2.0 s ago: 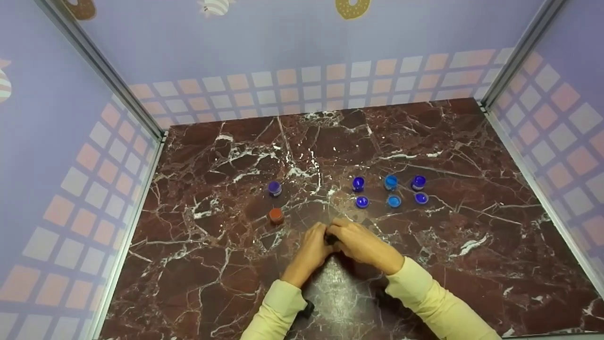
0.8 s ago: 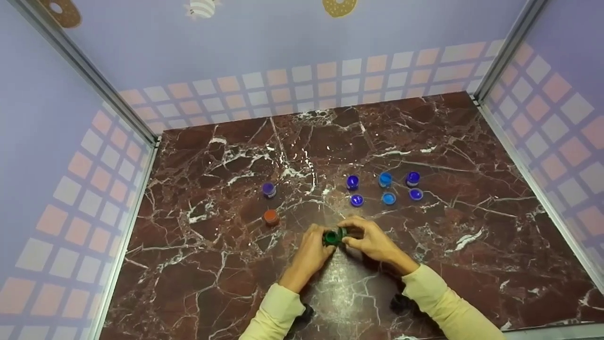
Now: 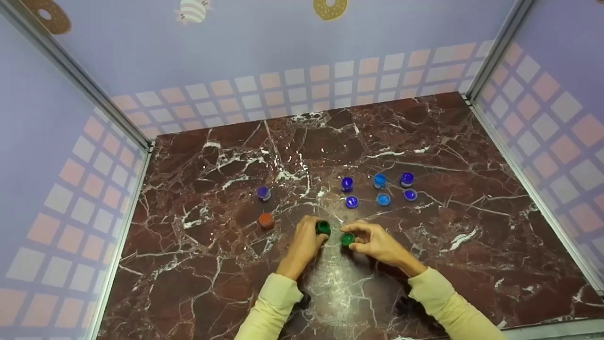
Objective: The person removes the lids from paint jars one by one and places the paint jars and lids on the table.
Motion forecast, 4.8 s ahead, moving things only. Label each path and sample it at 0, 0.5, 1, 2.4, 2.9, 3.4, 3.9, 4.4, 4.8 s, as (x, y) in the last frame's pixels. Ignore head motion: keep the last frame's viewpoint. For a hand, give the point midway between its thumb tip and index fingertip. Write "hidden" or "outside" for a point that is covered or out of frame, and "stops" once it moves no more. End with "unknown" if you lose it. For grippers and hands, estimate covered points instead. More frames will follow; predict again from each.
green paint jar: (323, 228) (323, 217) (321, 202) (319, 189) stops
green jar lid: (347, 240) (348, 242) (347, 248) (336, 220) (326, 212) (324, 209) stops
left hand: (322, 225) (322, 213) (320, 200) (318, 187) (319, 188) (318, 188) (318, 187) (317, 188) (309, 187)
right hand: (342, 236) (342, 238) (341, 247) (331, 217) (322, 208) stops

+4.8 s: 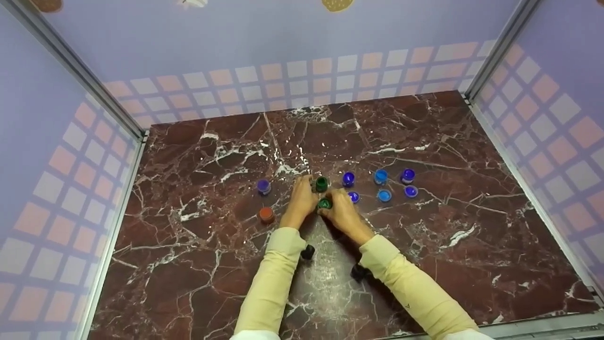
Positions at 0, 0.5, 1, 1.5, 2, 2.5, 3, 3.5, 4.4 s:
orange paint jar: (266, 215) (266, 215) (267, 215) (267, 214) (267, 214) (276, 220) (298, 235) (315, 245) (329, 246)
orange jar lid: (265, 213) (265, 213) (265, 213) (267, 212) (267, 212) (276, 219) (299, 233) (316, 243) hidden
left hand: (310, 181) (306, 184) (291, 188) (267, 207) (267, 209) (275, 215) (298, 230) (317, 240) (330, 238)
right hand: (319, 202) (320, 200) (321, 202) (317, 202) (312, 216) (304, 233) (304, 237) (315, 241) (328, 237)

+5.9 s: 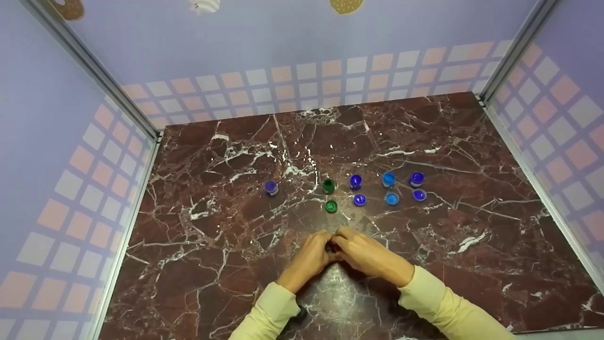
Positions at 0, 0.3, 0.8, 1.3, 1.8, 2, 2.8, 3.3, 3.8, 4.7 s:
right hand: (331, 245) (333, 246) (343, 226) (335, 242) (333, 242) (333, 245) (340, 224) (335, 241) stops

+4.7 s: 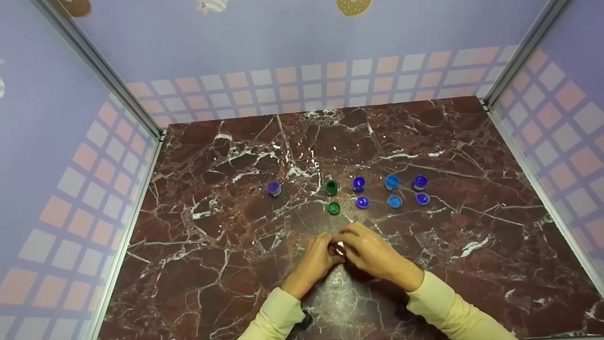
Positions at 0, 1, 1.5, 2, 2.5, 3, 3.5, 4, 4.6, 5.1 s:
right hand: (338, 240) (336, 243) (332, 249) (335, 252) (345, 225) (335, 241) (335, 243) (334, 248) (334, 251) (341, 238)

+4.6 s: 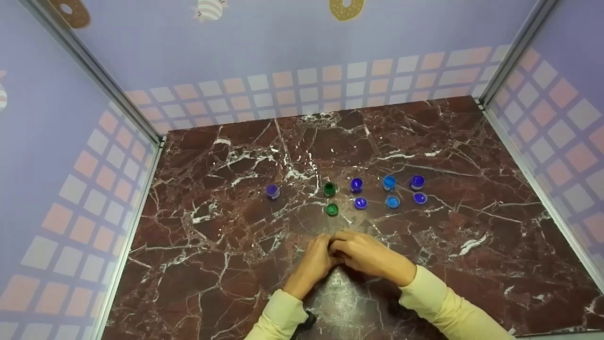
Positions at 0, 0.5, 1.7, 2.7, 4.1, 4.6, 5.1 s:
orange paint jar: (335, 253) (336, 250) (307, 230) (299, 195) (295, 190) stops
orange jar lid: hidden (342, 249) (343, 252) (341, 256) (328, 237) (319, 223) (311, 215)
left hand: (337, 248) (337, 248) (307, 227) (298, 194) (288, 188) (278, 181) (274, 183)
right hand: (332, 252) (340, 239) (337, 246) (335, 255) (321, 235) (312, 221) (303, 213)

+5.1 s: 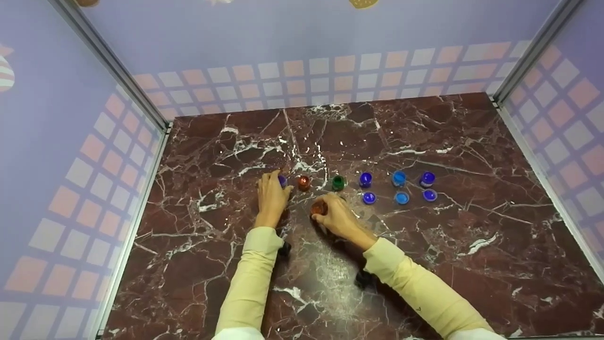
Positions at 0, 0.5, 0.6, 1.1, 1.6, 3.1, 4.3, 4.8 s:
orange jar lid: (319, 208) (312, 204) (311, 204) (306, 204) stops
purple paint jar with lid: (281, 181) (280, 182) (279, 181) (275, 190) (274, 207) (307, 246) (346, 243) (347, 242)
left hand: (282, 174) (279, 176) (277, 176) (274, 185) (274, 202) (309, 242) (344, 242) (347, 241)
right hand: (311, 206) (305, 204) (303, 202) (300, 199) (299, 198) (308, 229) (344, 238) (349, 238)

